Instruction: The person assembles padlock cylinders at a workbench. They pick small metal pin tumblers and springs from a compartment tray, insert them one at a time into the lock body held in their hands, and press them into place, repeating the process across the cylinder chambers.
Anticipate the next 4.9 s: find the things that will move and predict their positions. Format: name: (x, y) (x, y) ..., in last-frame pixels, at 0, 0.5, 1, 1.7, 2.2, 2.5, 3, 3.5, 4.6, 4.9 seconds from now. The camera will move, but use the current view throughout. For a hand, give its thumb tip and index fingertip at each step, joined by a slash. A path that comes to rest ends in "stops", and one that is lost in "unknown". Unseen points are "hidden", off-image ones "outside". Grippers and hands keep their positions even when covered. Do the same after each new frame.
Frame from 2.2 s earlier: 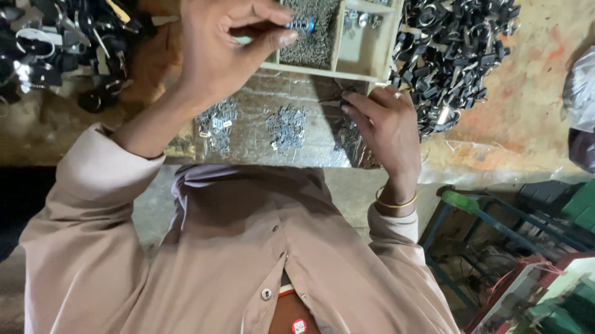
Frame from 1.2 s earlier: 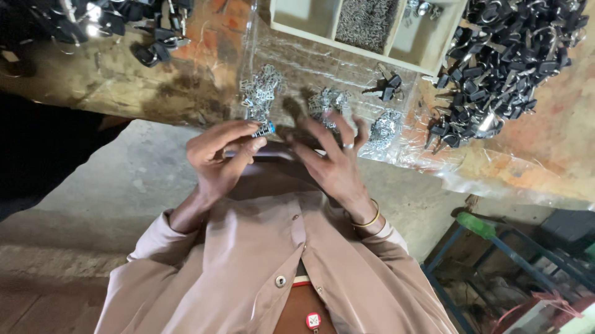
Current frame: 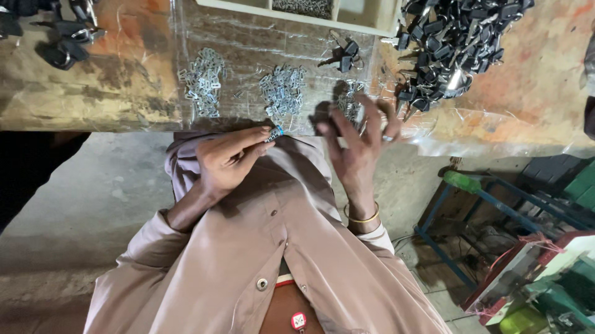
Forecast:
blue-tipped lock cylinder: (273, 135) (263, 124) (262, 125) (249, 126) (245, 126) (262, 126) (264, 134) (258, 127) (224, 124) (259, 129)
left hand: (264, 143)/(262, 131) (254, 136)/(251, 124) (257, 137)/(251, 124) (247, 138)/(238, 126) (239, 140)/(233, 127) (256, 139)/(251, 125) (256, 144)/(253, 133) (252, 140)/(246, 126) (220, 136)/(211, 124) (251, 141)/(245, 126)
right hand: (320, 128)/(332, 113) (312, 142)/(313, 133) (280, 134)/(277, 125) (254, 134)/(257, 123) (273, 138)/(270, 133) (280, 133)/(280, 127) (277, 143)/(274, 131) (281, 139)/(284, 132) (250, 139)/(253, 130) (281, 140)/(286, 135)

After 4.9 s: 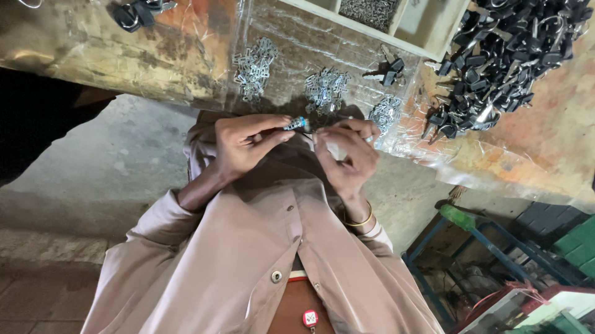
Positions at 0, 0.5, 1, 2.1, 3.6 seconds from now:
blue-tipped lock cylinder: (296, 124) (303, 123) (310, 130) (298, 125) hidden
left hand: (285, 134)/(283, 119) (288, 136)/(291, 123) (302, 138)/(299, 126) (290, 133)/(288, 120) (300, 149)/(309, 140)
right hand: (315, 138)/(323, 135) (306, 135)/(321, 130) (352, 137)/(367, 124) (341, 143)/(372, 121) (310, 158)/(322, 144)

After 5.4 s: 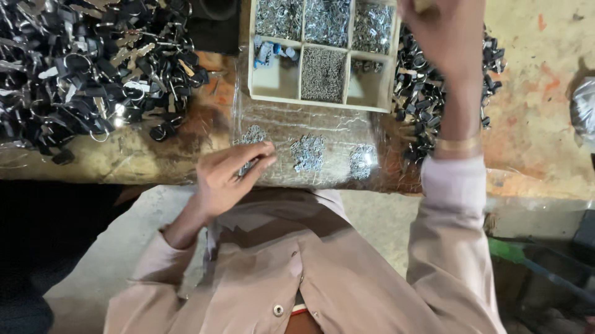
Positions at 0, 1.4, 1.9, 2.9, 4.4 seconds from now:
blue-tipped lock cylinder: hidden (416, 282) (324, 79) (315, 66) (311, 71)
left hand: (270, 158)/(267, 144) (350, 301)/(390, 262) (320, 88)/(322, 68) (309, 76)/(308, 58) (310, 79)/(308, 61)

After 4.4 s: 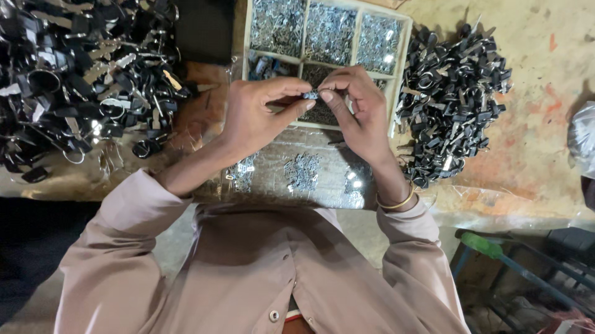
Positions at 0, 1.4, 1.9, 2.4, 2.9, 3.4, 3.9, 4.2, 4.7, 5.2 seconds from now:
right hand: (323, 95)/(324, 87) (334, 88)/(335, 78) (342, 85)/(341, 69) (325, 101)/(325, 95) (332, 97)/(329, 87) (333, 88)/(342, 86) (330, 91)/(330, 89) (327, 94)/(323, 90) (321, 97)/(322, 91) (328, 98)/(325, 89)

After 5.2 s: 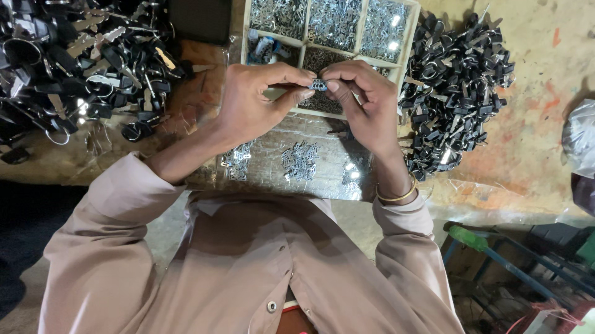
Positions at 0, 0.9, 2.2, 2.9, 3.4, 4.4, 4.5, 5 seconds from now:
blue-tipped lock cylinder: (317, 85) (315, 80) (277, 198) (277, 191) (278, 190) (240, 192) stops
left hand: (305, 90)/(309, 77) (306, 86)/(308, 75) (272, 203)/(269, 193) (273, 197)/(270, 187) (273, 198)/(271, 187) (238, 199)/(231, 192) stops
right hand: (331, 84)/(328, 75) (357, 116)/(361, 108) (321, 204)/(327, 190) (297, 195)/(299, 192) (294, 193)/(295, 191) (259, 185)/(262, 161) (261, 186)/(264, 160) (262, 184)/(257, 161)

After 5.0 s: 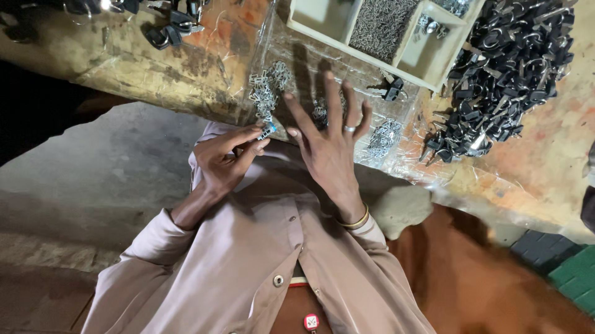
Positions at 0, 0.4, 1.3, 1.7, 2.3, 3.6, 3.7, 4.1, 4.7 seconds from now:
blue-tipped lock cylinder: (266, 132) (266, 132) (270, 132) (303, 140) stops
left hand: (261, 143)/(257, 130) (262, 142)/(257, 129) (265, 144)/(261, 132) (295, 149)/(295, 135) (291, 150)/(292, 139) (294, 148)/(295, 135) (295, 147)/(296, 133) (294, 148)/(297, 137) (294, 151)/(294, 138)
right hand: (289, 127)/(290, 99) (289, 128)/(289, 100) (298, 155)/(298, 138) (318, 150)/(319, 139) (306, 152)/(317, 139) (331, 155)/(336, 153) (327, 151)/(331, 149) (311, 149)/(322, 142) (328, 160)/(334, 150)

